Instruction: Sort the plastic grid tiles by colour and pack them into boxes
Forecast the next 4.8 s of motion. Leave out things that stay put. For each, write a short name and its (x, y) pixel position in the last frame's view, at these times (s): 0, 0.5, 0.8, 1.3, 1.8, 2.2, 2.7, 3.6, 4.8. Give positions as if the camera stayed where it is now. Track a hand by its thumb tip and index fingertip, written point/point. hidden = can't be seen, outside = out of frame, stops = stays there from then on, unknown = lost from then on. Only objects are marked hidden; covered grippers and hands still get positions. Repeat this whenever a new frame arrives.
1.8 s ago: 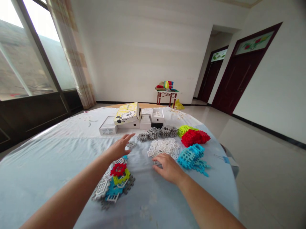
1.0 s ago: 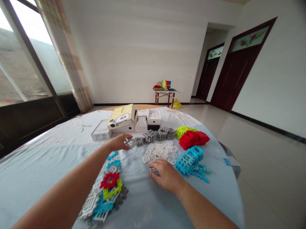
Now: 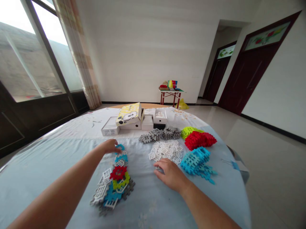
blue open-frame tile: (120, 148) (146, 149) (163, 161) (170, 167) (198, 157) hidden hidden hidden hidden
red grid tile: (118, 173) (118, 173) (118, 173) (118, 173) (118, 173) (118, 173) (114, 177) (133, 148) (198, 133)
left hand: (121, 152)/(119, 146) (143, 150)/(143, 142) (151, 164)/(154, 151) (150, 167)/(151, 149) (124, 147)/(123, 142) (114, 148)/(114, 146) (108, 149)/(110, 148) stops
right hand: (156, 172)/(153, 168) (155, 168)/(155, 155) (154, 171)/(155, 151) (159, 171)/(157, 151) (201, 162)/(190, 149) (173, 158)/(166, 147) (103, 220)/(102, 187) (130, 152)/(131, 147) (197, 131)/(202, 127)

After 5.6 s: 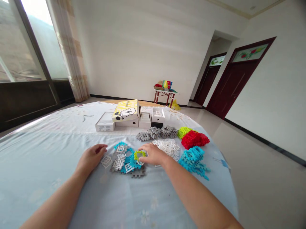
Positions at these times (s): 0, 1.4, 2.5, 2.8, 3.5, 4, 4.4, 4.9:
lime green frame tile: (140, 156) (152, 142) hidden hidden hidden hidden hidden hidden
white window grid tile: (121, 156) (121, 156) (121, 156) (122, 156) (148, 140) hidden hidden hidden
white window grid tile: (140, 162) (140, 162) (140, 162) (140, 162) (140, 162) (140, 162) (143, 158) (130, 147)
left hand: (106, 148)/(107, 148) (106, 149)/(106, 147) (107, 149)/(108, 148) (107, 149)/(109, 148) (107, 148)/(109, 148) (125, 150)/(127, 149) (145, 162)/(144, 159) (134, 147)/(133, 148)
right hand: (139, 161)/(137, 152) (152, 151)/(153, 135) (144, 140)/(143, 134) (121, 162)/(121, 155) (151, 142)/(149, 141) (156, 163)/(154, 163) (155, 171)/(154, 171) (154, 169)/(152, 169)

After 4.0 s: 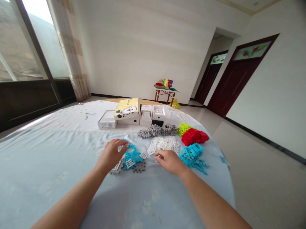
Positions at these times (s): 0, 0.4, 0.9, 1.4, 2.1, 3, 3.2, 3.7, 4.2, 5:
white window grid tile: (143, 155) (144, 154) (131, 143) (148, 130) hidden hidden hidden hidden hidden hidden
white window grid tile: (120, 148) (120, 148) hidden hidden (120, 142) (127, 134) (144, 132) hidden hidden hidden
grey grid tile: (124, 146) (124, 146) (124, 146) (124, 146) (124, 146) (124, 146) (123, 146) (123, 144) (118, 142) (107, 140)
left hand: (127, 146)/(129, 145) (146, 158)/(145, 155) (135, 143)/(135, 145) (151, 132)/(147, 130) (124, 142)/(121, 142) (127, 132)/(126, 135) (143, 130)/(142, 132) (127, 145)/(125, 144) (120, 142)/(118, 144) (106, 142)/(104, 138)
right hand: (156, 158)/(154, 158) (156, 166)/(154, 166) stops

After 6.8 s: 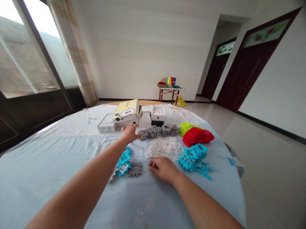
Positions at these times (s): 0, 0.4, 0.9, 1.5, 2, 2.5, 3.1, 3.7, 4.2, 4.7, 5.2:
white window grid tile: (106, 162) (106, 162) (106, 162) (136, 140) (140, 157) (140, 157) (154, 149) hidden hidden hidden hidden
left hand: (141, 134)/(139, 125) (118, 143)/(116, 143) (106, 163)/(104, 158) (136, 137)/(136, 135) (111, 160)/(111, 157) (104, 165)/(107, 157) (103, 164)/(105, 159) (103, 165)/(103, 161) (104, 166)/(103, 161) (104, 166)/(103, 162) (104, 166)/(102, 164)
right hand: (151, 168)/(150, 168) (151, 168)/(150, 169) (151, 168)/(151, 169) (152, 168)/(151, 169) (151, 169)/(150, 169) (140, 160)/(136, 158) (154, 151)/(150, 148) (147, 173)/(144, 172) stops

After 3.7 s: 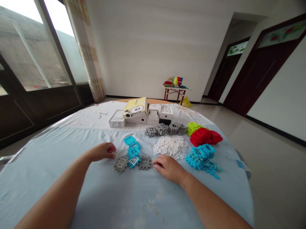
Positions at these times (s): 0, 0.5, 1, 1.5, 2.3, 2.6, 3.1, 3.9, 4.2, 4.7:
white window grid tile: (116, 153) (118, 152) (117, 153) (117, 154) (122, 145) (153, 133) hidden hidden hidden hidden
white window grid tile: (121, 163) (121, 163) (121, 163) (121, 163) (121, 163) (121, 163) (119, 165) (150, 151) stops
solid grey tile: (120, 166) (120, 166) (120, 166) (120, 166) (120, 166) (120, 166) (119, 168) (151, 151) (152, 152) (153, 146)
left hand: (114, 157)/(114, 153) (116, 157)/(114, 153) (115, 157)/(114, 154) (116, 157)/(113, 156) (125, 143)/(121, 145) (153, 132)/(153, 130) (128, 161)/(128, 150) (151, 159)/(155, 140) (148, 149)/(147, 142) (147, 149)/(149, 148)
right hand: (156, 167)/(152, 166) (155, 165)/(152, 165) (155, 165)/(152, 164) (155, 166)/(152, 165) (155, 166)/(151, 165) (155, 166)/(152, 164) (155, 165)/(152, 165) (153, 155)/(152, 154) (156, 151)/(154, 153) (158, 151)/(155, 146)

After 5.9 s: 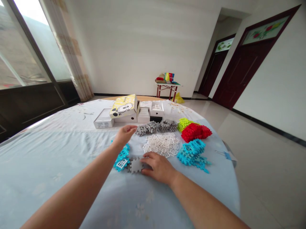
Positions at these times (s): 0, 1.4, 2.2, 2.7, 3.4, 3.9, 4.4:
solid grey tile: (136, 165) (142, 125) hidden hidden hidden hidden hidden
solid blue tile: (118, 142) (118, 142) (118, 142) (114, 142) (139, 147) (141, 141) (197, 137)
left hand: (138, 129)/(137, 128) (104, 140)/(108, 138) stops
right hand: (143, 173)/(140, 162) (145, 131)/(140, 125) (124, 139)/(122, 136) (115, 145)/(115, 137) (137, 150)/(137, 143) (140, 147)/(139, 136) (197, 141)/(194, 131)

